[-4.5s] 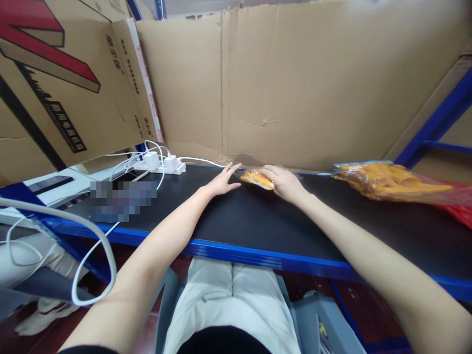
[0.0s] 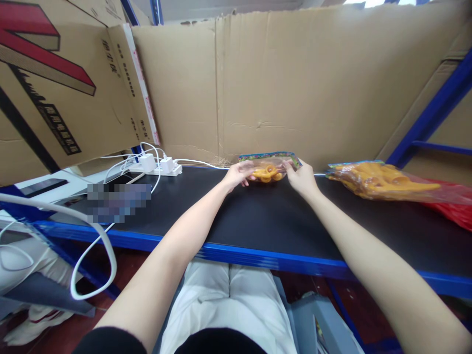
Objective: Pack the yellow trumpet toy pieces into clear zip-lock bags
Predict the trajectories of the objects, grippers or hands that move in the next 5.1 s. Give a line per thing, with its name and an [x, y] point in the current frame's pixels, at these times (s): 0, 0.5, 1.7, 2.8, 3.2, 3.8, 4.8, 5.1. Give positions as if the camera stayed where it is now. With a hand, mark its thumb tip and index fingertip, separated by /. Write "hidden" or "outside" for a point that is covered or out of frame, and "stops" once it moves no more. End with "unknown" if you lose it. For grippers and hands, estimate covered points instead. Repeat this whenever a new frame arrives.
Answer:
small clear bag with colorful header: [266, 168] [266, 167] [261, 170] [256, 178] [256, 173] [248, 164] [247, 155] [216, 160]
left hand: [255, 171]/[254, 165] [250, 166]/[251, 168] [241, 149]/[243, 152] [237, 152]/[241, 156] [231, 147]/[237, 153] [214, 155]/[225, 156] [228, 158]/[230, 160] [201, 157]/[203, 157]
right hand: [283, 162]/[281, 166] [280, 165]/[280, 168] [299, 155]/[287, 160] [281, 162]/[281, 174] [275, 165]/[276, 171] [274, 166]/[272, 177] [265, 175]/[264, 181] [262, 181]/[262, 184]

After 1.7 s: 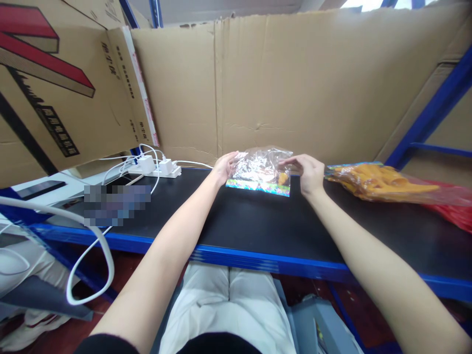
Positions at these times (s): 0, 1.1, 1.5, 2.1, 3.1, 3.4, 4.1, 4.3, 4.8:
small clear bag with colorful header: [260, 172] [255, 179] [254, 175] [247, 165] [246, 156] [215, 162] [198, 163] [195, 166] [187, 160]
left hand: [240, 151]/[241, 153] [236, 154]/[240, 158] [230, 149]/[236, 155] [213, 157]/[224, 158] [227, 159]/[229, 161] [200, 159]/[202, 159] [205, 180]/[209, 174] [211, 178]/[207, 174] [202, 177]/[204, 175]
right hand: [298, 156]/[286, 162] [280, 164]/[280, 176] [274, 167]/[275, 173] [273, 168]/[271, 179] [264, 177]/[263, 183] [261, 183]/[261, 186] [259, 187]/[258, 190] [258, 189]/[257, 191] [258, 191]/[257, 193]

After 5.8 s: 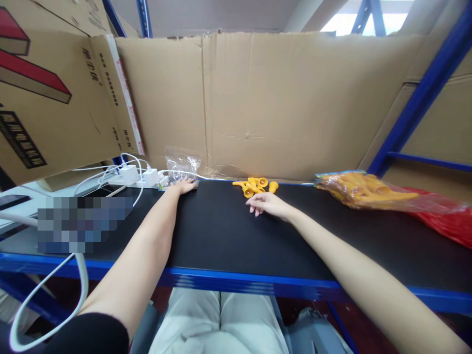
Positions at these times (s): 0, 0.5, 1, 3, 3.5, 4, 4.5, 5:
large clear bag with colorful header: [359, 189] [359, 189] [359, 189] [365, 190] [334, 190] [298, 190] [253, 189] [260, 184]
large bunch of yellow trumpet pieces: hidden hidden hidden [368, 189] [332, 188] [294, 187] [254, 186] [258, 184]
left hand: [196, 186]/[194, 179] [197, 184]/[195, 178] [200, 187]/[195, 182] [201, 189]/[205, 186] [201, 190]/[204, 187] [205, 188]/[210, 185] [226, 197]/[230, 176] [228, 194]/[236, 193]
right hand: [249, 203]/[247, 206] [250, 198]/[250, 203] [253, 201]/[249, 202] [372, 192]/[332, 183] unknown

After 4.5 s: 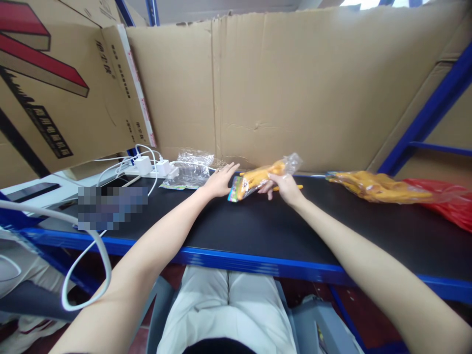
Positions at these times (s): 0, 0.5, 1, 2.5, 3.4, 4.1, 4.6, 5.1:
large clear bag with colorful header: [264, 177] [270, 173] [263, 171] [265, 170] [263, 167] [258, 170] [261, 167] [263, 166]
left hand: [235, 188]/[239, 167] [237, 185]/[244, 184] [238, 175]/[245, 172] [240, 166]/[241, 165] [243, 168]/[244, 168] [241, 170]/[244, 172] [245, 172]/[246, 166] [244, 171]/[245, 172]
right hand: [269, 173]/[266, 191] [278, 168]/[274, 187] [275, 168]/[272, 179] [279, 164]/[277, 164] [283, 159]/[280, 163] [275, 167]/[272, 166] [277, 165]/[272, 163] [278, 164]/[275, 166]

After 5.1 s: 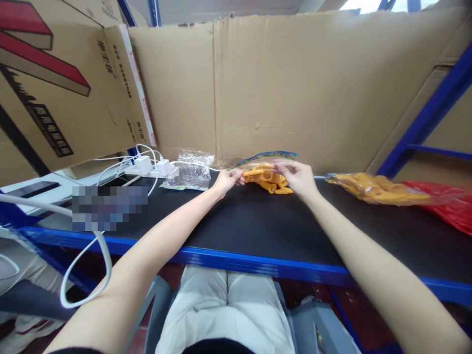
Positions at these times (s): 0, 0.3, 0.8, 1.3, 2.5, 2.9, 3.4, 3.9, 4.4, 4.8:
large clear bag with colorful header: [263, 167] [266, 166] [264, 166] [262, 155] [255, 178] [252, 187] [261, 183] stops
large bunch of yellow trumpet pieces: [260, 175] [263, 175] [266, 175] [270, 185] stops
left hand: [244, 171]/[245, 173] [247, 170]/[248, 171] [245, 168]/[248, 168] [234, 156]/[241, 151] [231, 153]/[235, 162] [230, 157]/[234, 162] [242, 163]/[237, 174] [236, 160]/[235, 170] [235, 161]/[233, 169] [239, 162]/[233, 173]
right hand: [278, 165]/[275, 167] [280, 162]/[277, 165] [281, 161]/[277, 160] [299, 154]/[282, 147] [275, 169]/[277, 171] [274, 166]/[275, 172] [287, 162]/[286, 168] [289, 159]/[286, 167] [288, 161]/[290, 169] [293, 157]/[295, 169]

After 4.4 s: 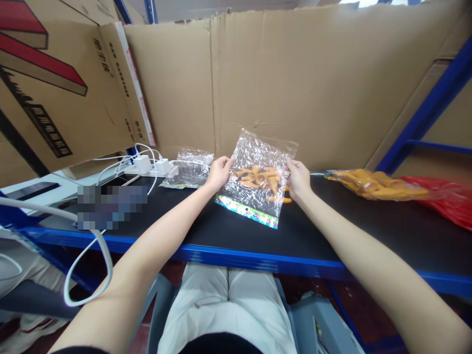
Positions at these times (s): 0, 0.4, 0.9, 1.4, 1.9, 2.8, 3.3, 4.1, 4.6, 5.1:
large clear bag with colorful header: [257, 179] [257, 180] [250, 169] [247, 173] [245, 180] [258, 163] [266, 161] [239, 140] [192, 168] [191, 166]
large bunch of yellow trumpet pieces: [268, 183] [268, 183] [268, 183] [268, 183] [268, 183] [268, 183] [268, 183] [268, 183] [268, 183] [277, 178]
left hand: [234, 159]/[232, 167] [238, 160]/[232, 171] [227, 155]/[226, 164] [223, 153]/[221, 163] [213, 152]/[214, 159] [240, 181]/[233, 188] [238, 176]/[237, 174] [225, 165]/[241, 159] [183, 186]/[196, 181] [183, 183]/[195, 176]
right hand: [287, 158]/[289, 166] [292, 154]/[294, 166] [275, 163]/[277, 171] [273, 164]/[274, 171] [270, 165]/[271, 171] [288, 157]/[287, 163] [296, 154]/[294, 160] [292, 154]/[287, 156] [273, 167]/[270, 165] [259, 193]/[254, 188]

